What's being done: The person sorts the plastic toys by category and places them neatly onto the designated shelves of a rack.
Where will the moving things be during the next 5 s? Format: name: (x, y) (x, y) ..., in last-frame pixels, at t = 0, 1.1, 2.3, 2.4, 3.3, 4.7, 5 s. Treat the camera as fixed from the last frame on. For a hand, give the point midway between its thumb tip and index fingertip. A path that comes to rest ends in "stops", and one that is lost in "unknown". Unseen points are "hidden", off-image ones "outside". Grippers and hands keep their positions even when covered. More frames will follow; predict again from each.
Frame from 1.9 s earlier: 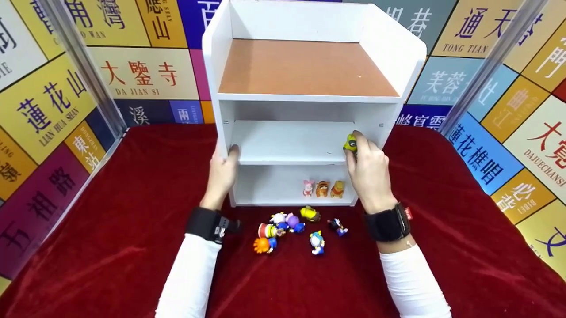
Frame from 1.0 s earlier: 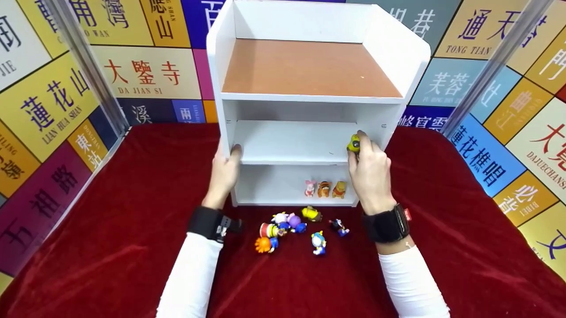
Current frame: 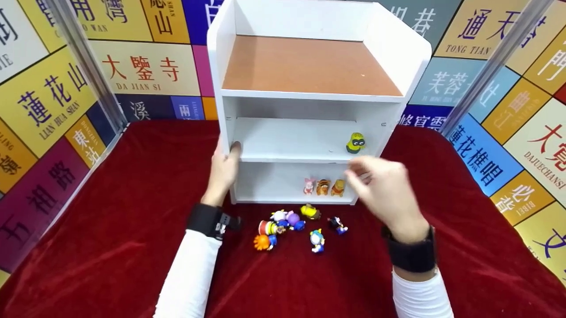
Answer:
yellow banana minion toy: (310, 212) (308, 212) (310, 203) (310, 202) (327, 164) (337, 140) (338, 141)
right hand: (352, 165) (317, 212) (314, 204) (315, 204) (332, 159) (346, 131) (345, 131)

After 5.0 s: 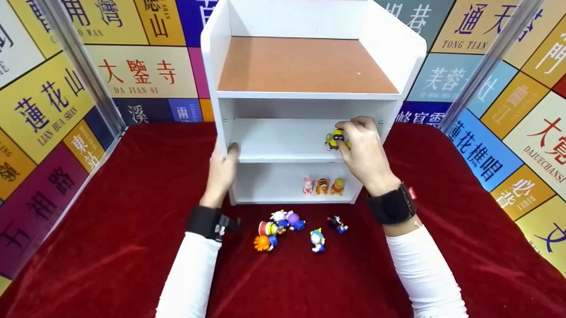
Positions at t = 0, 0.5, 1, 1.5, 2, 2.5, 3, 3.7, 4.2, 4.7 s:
right hand: (343, 130) (344, 131) (349, 132) (334, 160) (293, 198) (283, 226) (280, 225) (277, 225) (275, 219) (275, 216)

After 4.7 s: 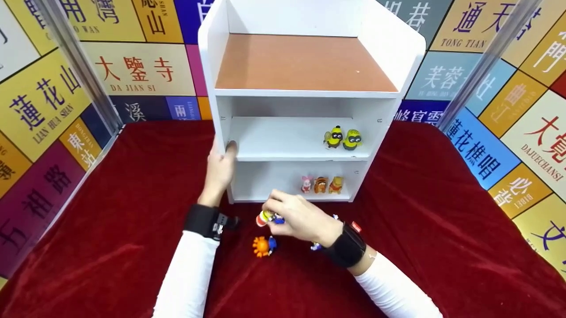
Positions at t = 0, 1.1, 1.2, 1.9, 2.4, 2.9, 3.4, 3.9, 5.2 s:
crowned king minion toy: (267, 217) (285, 181) (288, 174) (307, 136) stops
right hand: (273, 214) (288, 177) (293, 169) (308, 127) (312, 129) (313, 128) (324, 125) (348, 146) (338, 213)

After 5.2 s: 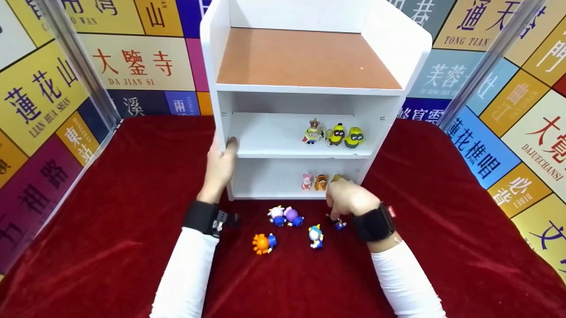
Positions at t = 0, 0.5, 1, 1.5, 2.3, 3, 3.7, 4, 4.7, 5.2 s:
Doraemon toy with black and red hood: (338, 223) (339, 222) (340, 218) (332, 212) (352, 124) (382, 66) (380, 66) (379, 65) (381, 65) (385, 65)
right hand: (339, 211) (335, 219) (332, 214) (333, 211) (354, 120) (383, 55) (384, 57) (384, 56) (390, 56) (393, 104)

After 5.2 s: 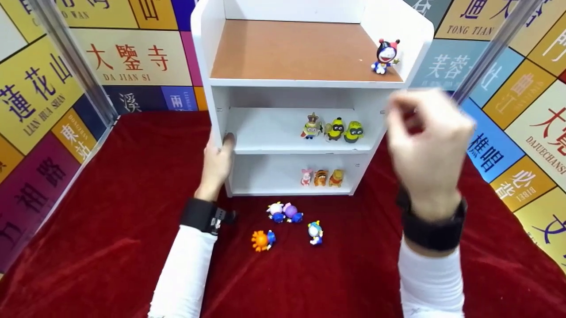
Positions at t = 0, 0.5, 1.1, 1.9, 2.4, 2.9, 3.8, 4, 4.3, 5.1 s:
Doraemon toy with teal hood: (316, 232) (316, 232) (316, 232) (315, 234) (317, 234) (324, 213) (316, 176) (321, 160) (342, 106) (355, 58)
right hand: (393, 98) (323, 163) (305, 201) (316, 222) (317, 225) (322, 206) (317, 167) (321, 150) (346, 101) (359, 43)

